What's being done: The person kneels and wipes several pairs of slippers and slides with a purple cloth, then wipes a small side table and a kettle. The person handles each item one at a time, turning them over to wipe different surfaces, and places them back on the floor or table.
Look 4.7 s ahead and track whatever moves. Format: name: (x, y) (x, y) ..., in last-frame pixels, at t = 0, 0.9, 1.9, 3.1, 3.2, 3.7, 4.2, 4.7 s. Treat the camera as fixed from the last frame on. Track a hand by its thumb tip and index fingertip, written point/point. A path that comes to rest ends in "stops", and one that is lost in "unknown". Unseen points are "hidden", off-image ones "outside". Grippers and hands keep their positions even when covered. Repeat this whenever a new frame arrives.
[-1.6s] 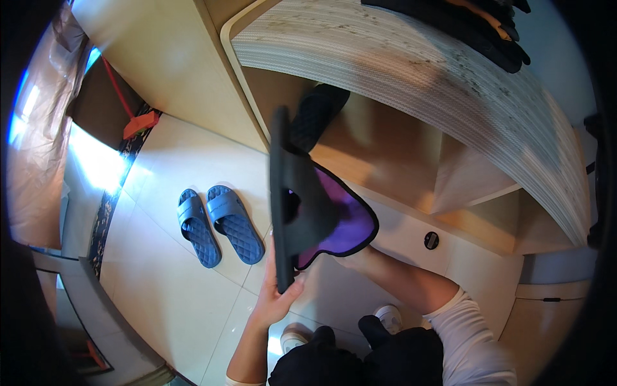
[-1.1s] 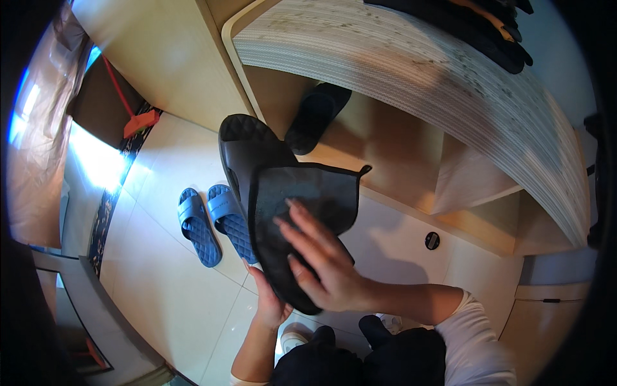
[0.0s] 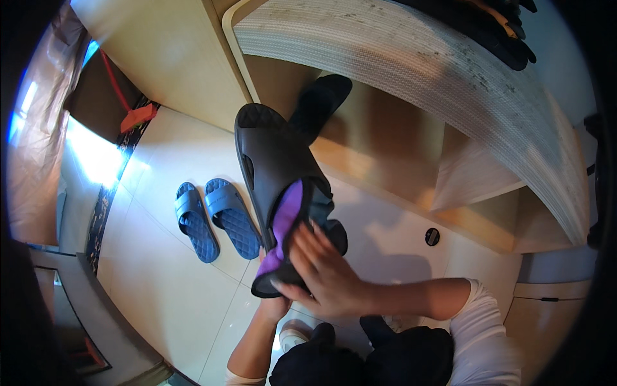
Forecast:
black slide sandal: (277, 188) (286, 182) (274, 195) (229, 221) (230, 223) (234, 213) (243, 205) (260, 183)
purple and gray cloth: (294, 232) (322, 244) (331, 248) (295, 247) (312, 250) (290, 217) (321, 266) (317, 207)
left hand: (281, 270)/(281, 244) (275, 255)/(292, 228) (260, 222)/(274, 203) (189, 242)/(230, 199) (185, 240)/(228, 197) (255, 235)/(254, 219) (269, 227)/(265, 210) (265, 220)/(286, 204)
right hand: (277, 283)/(283, 234) (278, 223)/(275, 199) (277, 234)/(265, 210) (311, 285)/(290, 262) (329, 262)/(308, 248) (291, 231)/(281, 220) (331, 203)/(296, 209) (295, 254)/(291, 216)

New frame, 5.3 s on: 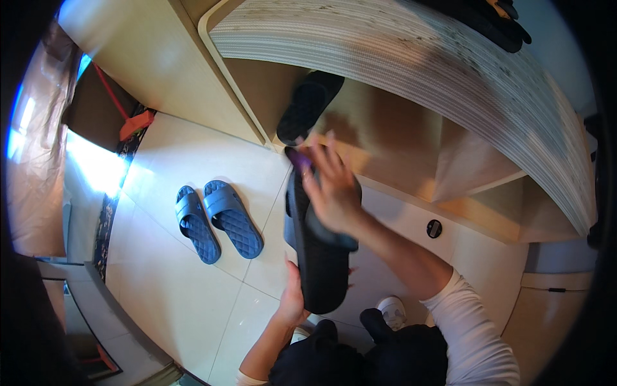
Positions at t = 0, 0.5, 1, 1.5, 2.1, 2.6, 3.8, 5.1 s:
black slide sandal: (319, 243) (312, 170) (339, 178) (340, 237) (330, 187) (355, 145) (338, 117) (338, 117)
purple and gray cloth: (328, 203) (309, 217) (327, 220) (356, 194) (345, 246) (342, 237) (320, 212) (229, 183)
blue slide sandal: (232, 219) (232, 219) (232, 219) (232, 219) (232, 219) (232, 219) (232, 219) (221, 231)
left hand: (280, 255)/(330, 246) (260, 264)/(294, 248) (302, 300)/(316, 274) (340, 302)/(340, 279) (335, 232)/(319, 215) (365, 170)/(339, 158) (276, 208)/(283, 214) (193, 204)/(216, 184)
right hand: (304, 182)/(300, 153) (290, 278)/(271, 254) (292, 262)/(290, 240) (354, 161)/(346, 160) (357, 226)/(346, 227) (359, 208)/(345, 206) (324, 203)/(325, 190) (217, 215)/(213, 206)

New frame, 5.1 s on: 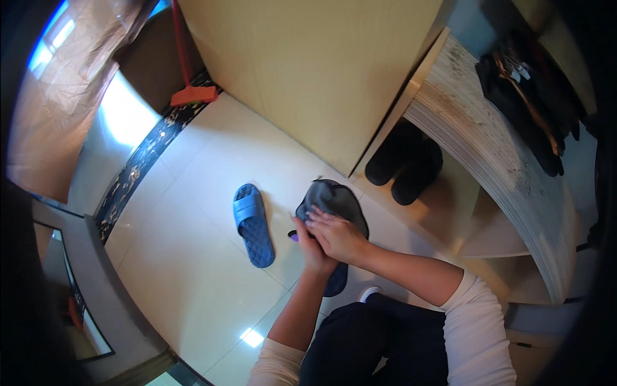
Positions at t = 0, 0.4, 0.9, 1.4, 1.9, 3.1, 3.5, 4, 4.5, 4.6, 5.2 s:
purple and gray cloth: (333, 207) (329, 205) (301, 209) (243, 232) (276, 247) (292, 213) (282, 234) (277, 237) (263, 239) (256, 264) (257, 257)
blue slide sandal: (331, 253) (295, 253) (258, 276) (220, 268) (242, 252) (259, 217) (253, 191) (265, 207) (231, 206) (229, 206) (249, 201)
left hand: (287, 216)/(319, 205) (326, 241)/(332, 239) (257, 279)/(289, 228) (193, 317)/(226, 230) (262, 271)/(250, 223) (266, 251)/(274, 236) (242, 260)/(270, 240) (267, 261)/(271, 242) (233, 266)/(247, 240) (244, 263)/(245, 238) (263, 258)/(261, 244)
right hand: (314, 234)/(306, 223) (301, 231)/(297, 221) (276, 248)/(278, 246) (247, 255)/(240, 219) (271, 224)/(261, 216) (287, 197)/(277, 196) (289, 275)/(267, 228) (264, 229)/(259, 213) (247, 260)/(243, 228) (251, 284)/(248, 247) (253, 256)/(248, 239)

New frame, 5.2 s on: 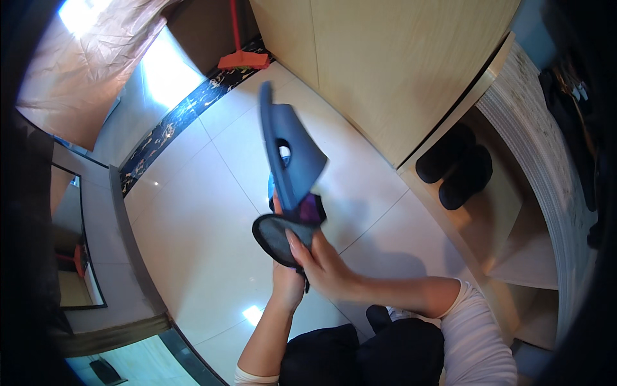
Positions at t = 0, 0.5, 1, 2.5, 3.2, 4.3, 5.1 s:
purple and gray cloth: (289, 234) (297, 266) (308, 259) (313, 254) (308, 240) (304, 222) (313, 216)
blue slide sandal: (291, 169) (270, 200) (251, 205) (242, 217) (295, 188) (298, 180) (326, 189)
left hand: (294, 236)/(294, 221) (262, 245)/(293, 218) (215, 242)/(261, 200) (254, 229)/(260, 225) (287, 225)/(281, 219) (299, 252)/(303, 226) (294, 253)/(303, 232)
right hand: (285, 231)/(282, 211) (296, 273)/(288, 235) (312, 289)/(301, 271) (324, 229)/(309, 224) (306, 234)/(295, 207) (295, 205)/(288, 177) (286, 209)/(296, 173)

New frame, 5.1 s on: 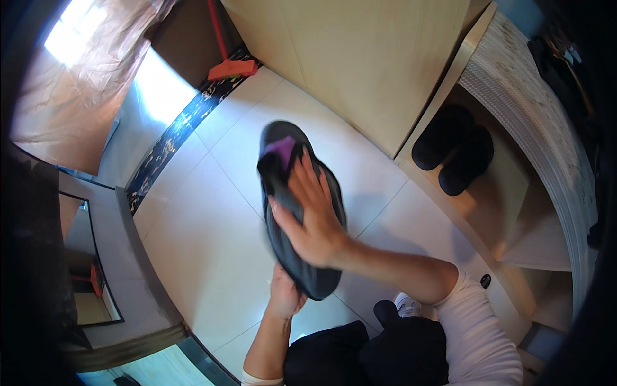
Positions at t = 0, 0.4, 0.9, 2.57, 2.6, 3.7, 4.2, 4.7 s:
purple and gray cloth: (301, 217) (312, 239) (347, 162) (442, 289) (444, 288) (372, 257) (352, 189) (318, 203)
blue slide sandal: (289, 193) (308, 189) (356, 200) (494, 245) (494, 245) (508, 202) stops
blue slide sandal: (284, 193) (284, 193) (284, 193) (284, 193) (284, 193) (282, 198) (321, 213) (317, 235)
left hand: (288, 255)/(298, 233) (303, 263)/(306, 247) (341, 282)/(340, 268) (471, 250)/(464, 240) (472, 251)/(465, 241) (297, 226)/(264, 232) (318, 241)/(306, 234) (321, 269)/(310, 257)
right hand: (272, 214)/(281, 177) (295, 235)/(302, 196) (348, 132)/(335, 145) (467, 261)/(457, 258) (468, 260)/(458, 257) (392, 241)/(370, 242) (345, 206)/(344, 189) (313, 209)/(309, 199)

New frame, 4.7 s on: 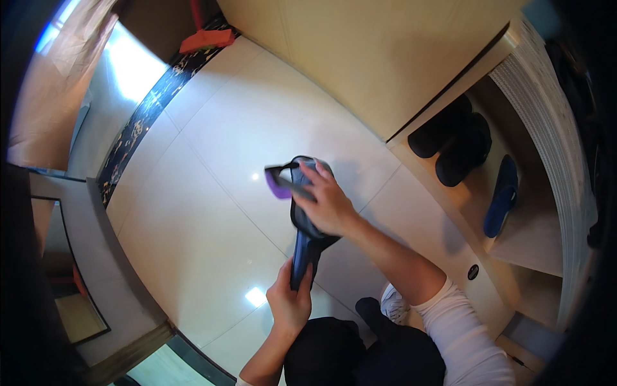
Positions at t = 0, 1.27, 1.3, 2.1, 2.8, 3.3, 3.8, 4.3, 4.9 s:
purple and gray cloth: (304, 193) (362, 183) (365, 183) (267, 244) (279, 250) (283, 247) (299, 236) (308, 205) (298, 215)
blue slide sandal: (307, 236) (261, 199) (263, 200) (285, 190) (303, 188) (299, 188) (296, 164) (283, 192) (277, 201)
left hand: (310, 270)/(297, 257) (265, 243)/(259, 232) (266, 243)/(260, 232) (286, 264)/(273, 253) (299, 273)/(282, 256) (284, 265)/(278, 251) (286, 260)/(280, 247) (299, 267)/(276, 243) (282, 268)/(263, 245)
right hand: (299, 200)/(293, 189) (342, 209)/(327, 192) (329, 223)/(315, 200) (289, 271)/(280, 244) (303, 229)/(316, 206) (298, 230)/(310, 209) (341, 215)/(360, 209) (295, 248)/(294, 212) (277, 236)/(269, 215)

